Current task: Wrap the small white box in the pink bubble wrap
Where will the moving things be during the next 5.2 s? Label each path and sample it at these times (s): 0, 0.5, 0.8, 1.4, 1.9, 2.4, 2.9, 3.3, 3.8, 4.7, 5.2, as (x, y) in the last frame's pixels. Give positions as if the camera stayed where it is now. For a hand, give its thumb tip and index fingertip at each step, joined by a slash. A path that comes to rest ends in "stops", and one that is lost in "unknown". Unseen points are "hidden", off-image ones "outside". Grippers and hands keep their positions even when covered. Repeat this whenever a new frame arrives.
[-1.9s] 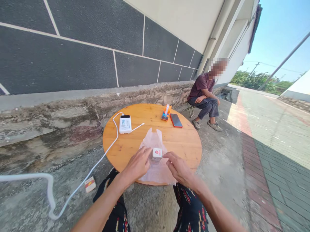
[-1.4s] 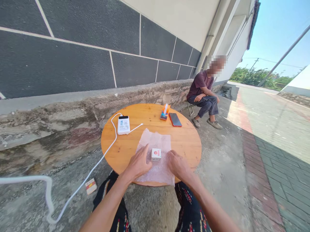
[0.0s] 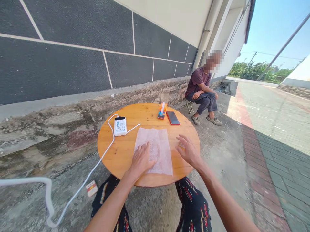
left hand: (153, 160)/(150, 143) (153, 161)/(150, 143) (144, 151)/(145, 145) (149, 160)/(150, 149) (148, 160)/(148, 147) (151, 158)/(150, 148) (149, 159)/(149, 147) (148, 157)/(147, 147) (147, 156)/(146, 145) (147, 158)/(148, 148) (147, 159)/(148, 147)
right hand: (178, 147)/(175, 138) (159, 156)/(159, 144) (159, 157)/(160, 145) (160, 158)/(161, 145) (164, 169)/(165, 150) (156, 156)/(155, 147) (156, 156)/(159, 145) (157, 155)/(159, 144) (157, 155)/(158, 143) (166, 153)/(166, 145) (171, 154)/(168, 148)

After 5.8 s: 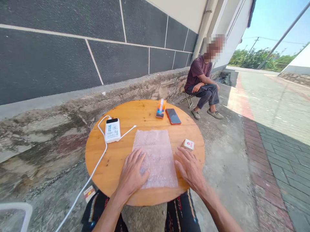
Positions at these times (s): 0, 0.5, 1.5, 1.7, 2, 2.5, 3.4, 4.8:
small white box with red logo: (188, 146) (186, 146) (152, 155) (152, 156) (151, 155) (151, 155) (152, 154) (151, 157)
pink bubble wrap sheet: (155, 158) (152, 158) (152, 158) (152, 158) (152, 158) (152, 158) (151, 145) (153, 146)
left hand: (145, 169)/(146, 154) (145, 169)/(145, 151) (144, 171)/(144, 150) (144, 171)/(144, 150) (143, 170)/(144, 150) (135, 165)/(140, 153) (149, 152)/(149, 154) (147, 154)/(147, 158)
right hand: (178, 160)/(175, 152) (183, 149)/(186, 139) (154, 160)/(150, 149) (155, 161)/(150, 149) (155, 161)/(151, 148) (160, 188)/(155, 183) (160, 150)/(158, 152) (156, 163)/(151, 161)

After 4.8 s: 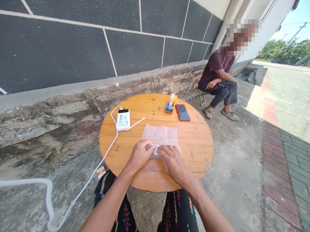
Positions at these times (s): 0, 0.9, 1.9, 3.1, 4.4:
left hand: (154, 147)/(153, 150) (146, 151)/(141, 155) (156, 153)/(158, 149) (157, 153)/(161, 156) (157, 153)/(160, 155)
right hand: (162, 156)/(157, 154) (163, 155)/(159, 155) (162, 155)/(157, 153) (170, 156)/(165, 148) (177, 152)/(177, 155)

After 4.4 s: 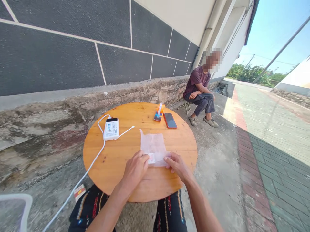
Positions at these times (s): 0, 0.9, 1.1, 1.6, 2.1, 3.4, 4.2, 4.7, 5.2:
pink bubble wrap sheet: (154, 150) (154, 149) (153, 149) (151, 148) (149, 148) (148, 147) (147, 145) (149, 146) (149, 147)
right hand: (165, 157)/(165, 160) (160, 154)/(163, 159) (160, 155)/(163, 159) (158, 155)/(159, 150) (155, 154)/(157, 145) (154, 159)/(153, 152) (153, 159)/(147, 148) (154, 160)/(149, 157) (152, 160)/(148, 161)

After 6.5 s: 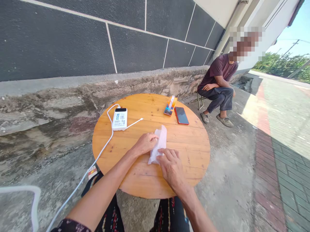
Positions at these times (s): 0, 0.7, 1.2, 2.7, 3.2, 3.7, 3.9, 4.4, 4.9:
left hand: (155, 139)/(160, 143) (155, 144)/(155, 145) (154, 159)/(161, 149) (155, 161)/(161, 156) (156, 157)/(160, 157) (152, 147)/(155, 144) (154, 143)/(153, 147) (150, 148)/(149, 151) (146, 148)/(151, 145)
right hand: (162, 159)/(157, 160) (162, 159)/(157, 160) (162, 159)/(156, 160) (161, 162)/(156, 153) (161, 162)/(157, 153) (158, 165)/(156, 156) (158, 166)/(156, 156) (158, 167)/(156, 156) (157, 162)/(160, 156)

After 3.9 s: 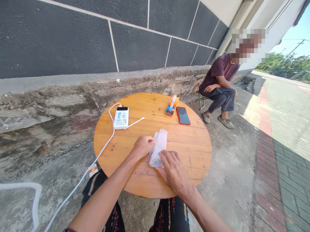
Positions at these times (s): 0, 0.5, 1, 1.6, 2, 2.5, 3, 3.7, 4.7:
small white box with red logo: hidden hidden (156, 154) (155, 155) (156, 156) (154, 151) (157, 147) (158, 153) (156, 165)
pink bubble wrap sheet: (158, 148) (157, 149) (156, 148) (155, 149) (155, 149) (154, 148) (156, 145) (157, 151) (155, 162)
left hand: (155, 142)/(154, 146) (151, 148)/(150, 150) (147, 148)/(152, 144) (151, 160)/(156, 148) (153, 148)/(155, 144) (150, 143)/(156, 145) (153, 140)/(154, 144) (156, 144)/(153, 153) (155, 172)/(160, 167)
right hand: (159, 165)/(157, 156) (159, 166)/(157, 156) (158, 162)/(161, 156) (158, 162)/(157, 153) (159, 162)/(158, 155) (155, 154)/(155, 150) (157, 144)/(157, 142) (159, 158)/(158, 147) (166, 146)/(163, 149)

